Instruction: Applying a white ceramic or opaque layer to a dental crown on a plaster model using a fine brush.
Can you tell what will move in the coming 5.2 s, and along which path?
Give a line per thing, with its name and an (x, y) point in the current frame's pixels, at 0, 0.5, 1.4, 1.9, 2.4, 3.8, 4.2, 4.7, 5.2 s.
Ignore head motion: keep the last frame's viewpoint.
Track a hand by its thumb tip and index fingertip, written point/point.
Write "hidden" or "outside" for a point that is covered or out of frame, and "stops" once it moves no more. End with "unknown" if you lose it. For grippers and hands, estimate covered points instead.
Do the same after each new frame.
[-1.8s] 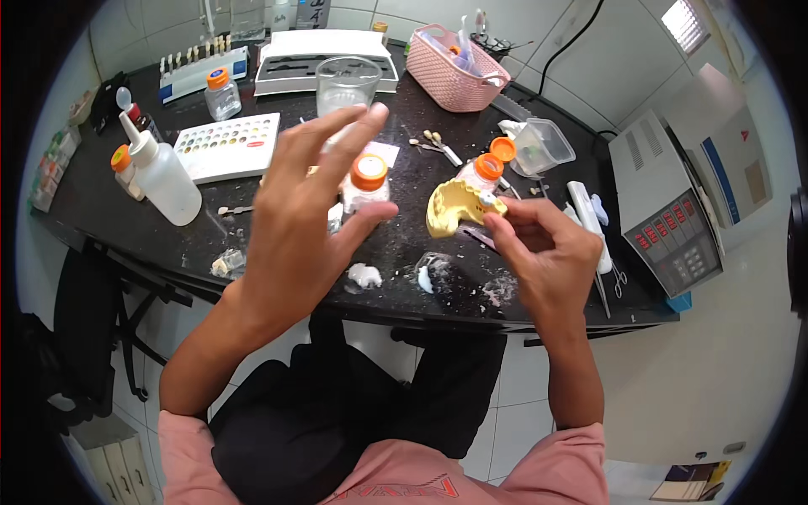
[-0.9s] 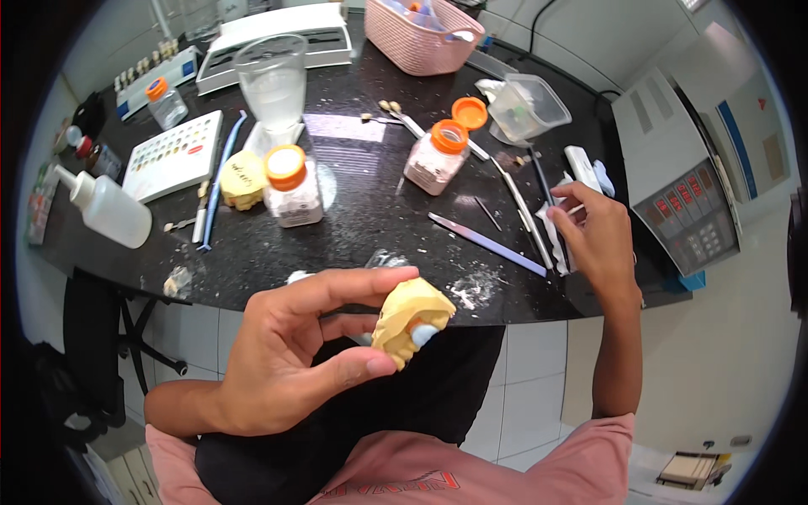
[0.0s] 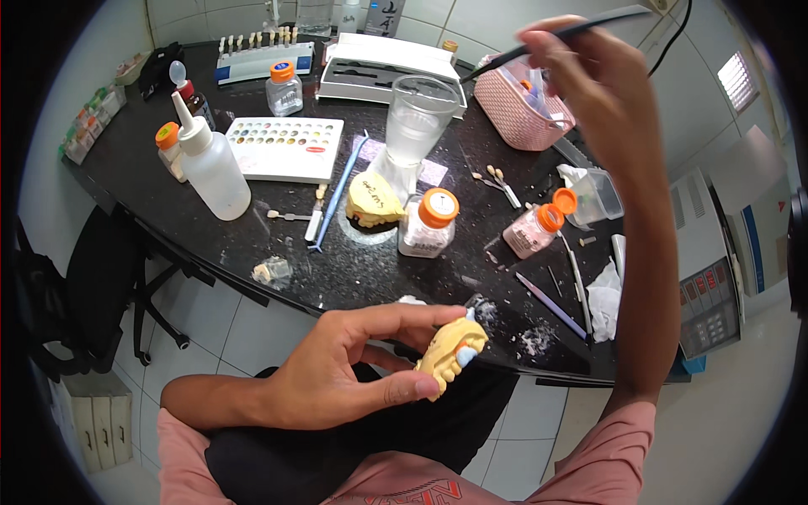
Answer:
yellow plaster dental model with pale blue crown: (451, 353) (361, 307) (364, 305) (400, 310) (381, 302) (356, 298) (346, 285) (345, 277) (341, 276)
fine brush with dark handle: (555, 35) (552, 103) (567, 228) (542, 343) (508, 352) (474, 66) (521, 195) (502, 220) (542, 315)
left hand: (435, 392)/(451, 310) (365, 358)/(365, 264) (371, 351)/(363, 259) (410, 345)/(381, 249) (402, 367)/(352, 250) (347, 329)/(343, 253) (342, 321)/(325, 250) (353, 312)/(317, 243) (352, 308)/(312, 249)
right hand: (535, 37)/(529, 41) (530, 85)/(527, 81) (576, 225)/(549, 185) (526, 347)/(528, 322) (479, 356)/(490, 339) (449, 82)/(459, 80) (491, 184)/(496, 178) (475, 212)/(470, 201) (534, 310)/(530, 286)

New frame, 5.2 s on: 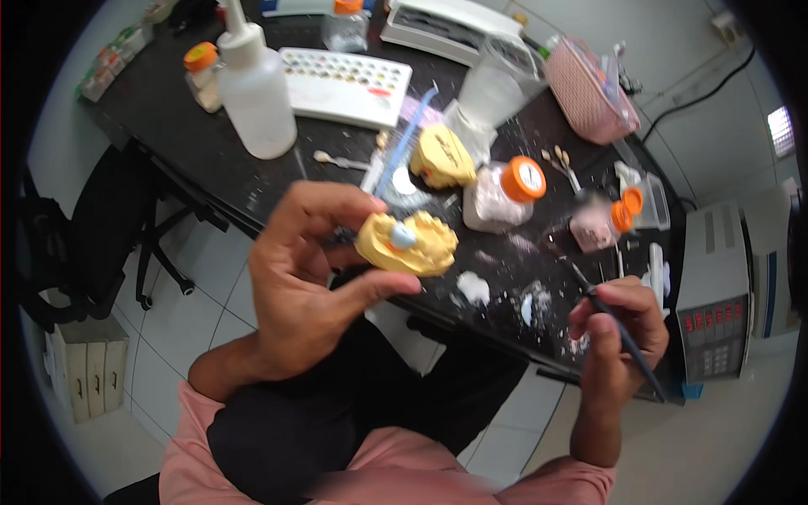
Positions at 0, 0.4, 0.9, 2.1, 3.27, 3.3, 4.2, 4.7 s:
yellow plaster dental model with pale blue crown: (407, 244) (408, 242) (411, 249) (424, 244) (420, 257) stops
fine brush with dark handle: (610, 321) (567, 354) (563, 339) (565, 339) (552, 348) (546, 351) (478, 351) (478, 351)
left hand: (412, 282)/(375, 206) (407, 279)/(373, 199) (406, 291)/(366, 222) (405, 287)/(393, 238) (428, 308)/(381, 265) (429, 310)/(381, 266) (433, 312)/(383, 277) (427, 311)/(395, 270)
right hand: (600, 313)/(599, 287) (535, 340)/(550, 327) (538, 338)/(549, 318) (541, 331)/(551, 317) (536, 361)/(560, 342) (527, 368)/(556, 349) (460, 361)/(490, 347) (459, 362)/(489, 346)

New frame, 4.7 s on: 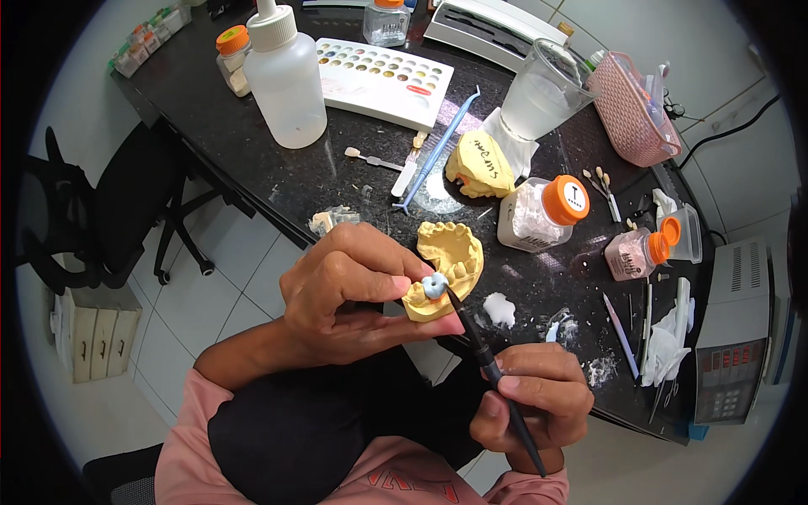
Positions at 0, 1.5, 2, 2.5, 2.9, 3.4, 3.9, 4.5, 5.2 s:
yellow plaster dental model with pale blue crown: (444, 270) (435, 254) (457, 258) (460, 271) stops
fine brush with dark handle: (495, 377) (626, 225) (593, 370) (588, 371) (589, 369) (587, 369) (566, 383) (511, 380) (510, 381)
left hand: (447, 328)/(417, 283) (418, 310)/(393, 236) (437, 308)/(403, 235) (450, 334)/(421, 270) (454, 348)/(419, 275) (455, 334)/(429, 278) (461, 336)/(429, 290) stops
right hand: (473, 385)/(508, 374) (600, 203)/(592, 192) (573, 364)/(584, 350) (564, 368)/(583, 353) (564, 366)/(580, 351) (562, 366)/(577, 350) (541, 409)/(574, 389) (494, 386)/(525, 375) (494, 386)/(521, 378)

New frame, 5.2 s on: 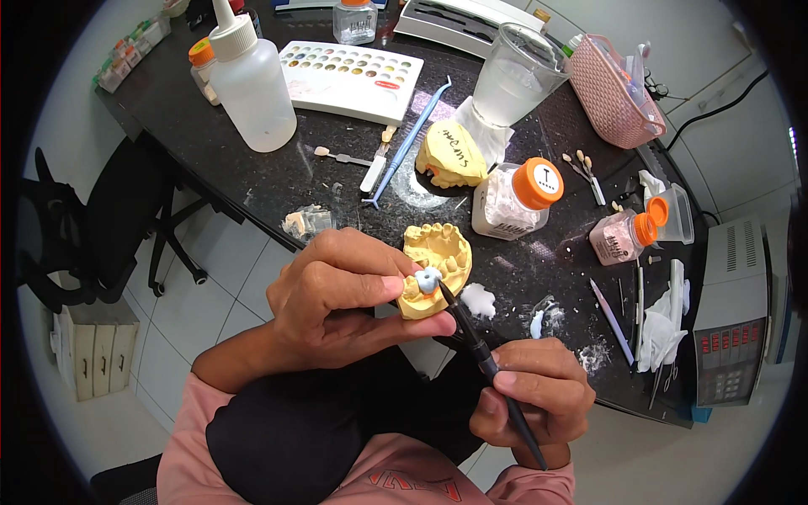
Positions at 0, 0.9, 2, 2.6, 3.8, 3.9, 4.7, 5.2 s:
yellow plaster dental model with pale blue crown: (434, 269) hidden (409, 250) (412, 246) (420, 254) (419, 254) (428, 258) (429, 259)
fine brush with dark handle: (492, 374) (490, 372) (646, 173) (649, 328) (579, 349) (581, 349) (488, 367) (485, 366)
right hand: (477, 379)/(503, 369) (479, 380)/(504, 371) (614, 139)/(605, 127) (646, 317)/(636, 276) (562, 342)/(567, 331) (566, 342)/(573, 330) (473, 371)/(498, 360) (472, 372)/(495, 358)

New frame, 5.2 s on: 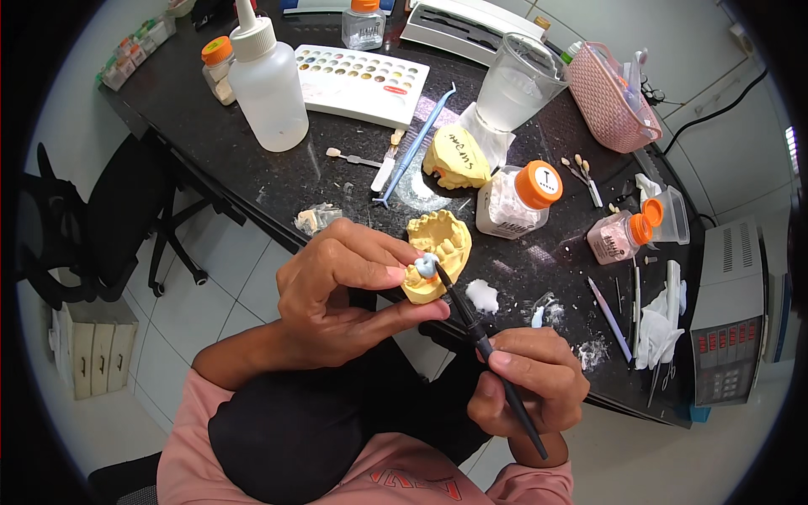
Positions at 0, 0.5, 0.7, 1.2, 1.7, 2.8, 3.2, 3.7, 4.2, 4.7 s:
yellow plaster dental model with pale blue crown: (437, 255) (436, 255) (436, 256) (435, 255) hidden (442, 251) (411, 233) (435, 267) (436, 272) (441, 284)
fine brush with dark handle: (490, 357) (490, 359) (489, 357) (492, 356) (492, 362) (538, 312) (721, 165) (579, 43) (585, 165) (648, 275)
right hand: (476, 364)/(499, 349) (478, 368)/(500, 353) (476, 363)/(498, 350) (477, 362)/(500, 348) (478, 365)/(498, 352) (427, 316)/(488, 327) (742, 173)/(704, 117) (576, 41)/(575, 42) (556, 159)/(548, 144) (658, 270)/(635, 245)

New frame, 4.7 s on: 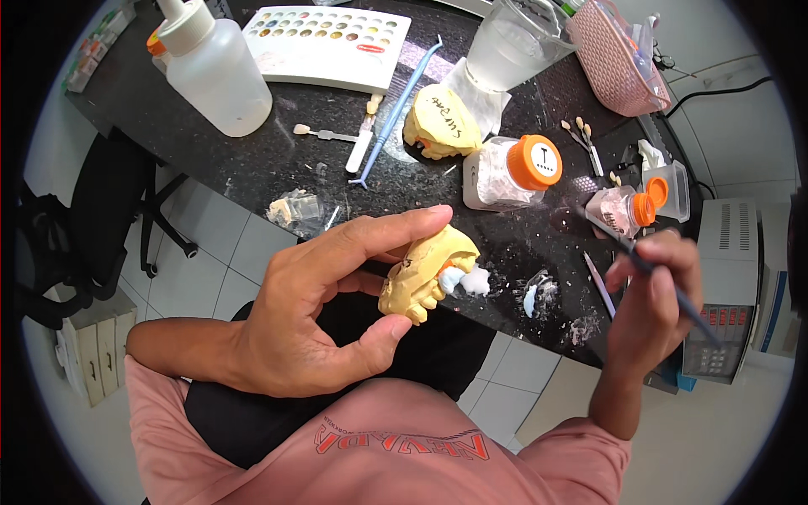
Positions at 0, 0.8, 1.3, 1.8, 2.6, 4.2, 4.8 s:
yellow plaster dental model with pale blue crown: (425, 274) (420, 297) (419, 292) (423, 293) stops
fine brush with dark handle: (649, 270) (574, 325) (569, 324) (577, 329) (532, 358) (563, 331) (570, 338)
left hand: (398, 320)/(434, 207) (408, 372)/(401, 215) (410, 373)/(400, 212) (419, 371)/(416, 219) (427, 350)/(444, 234) (416, 354)/(432, 231) (422, 351)/(436, 230)
right hand: (661, 267)/(639, 233) (558, 319)/(569, 307) (557, 315)/(562, 307) (559, 331)/(571, 312) (514, 366)/(542, 356) (545, 329)/(557, 313) (553, 343)/(570, 324)

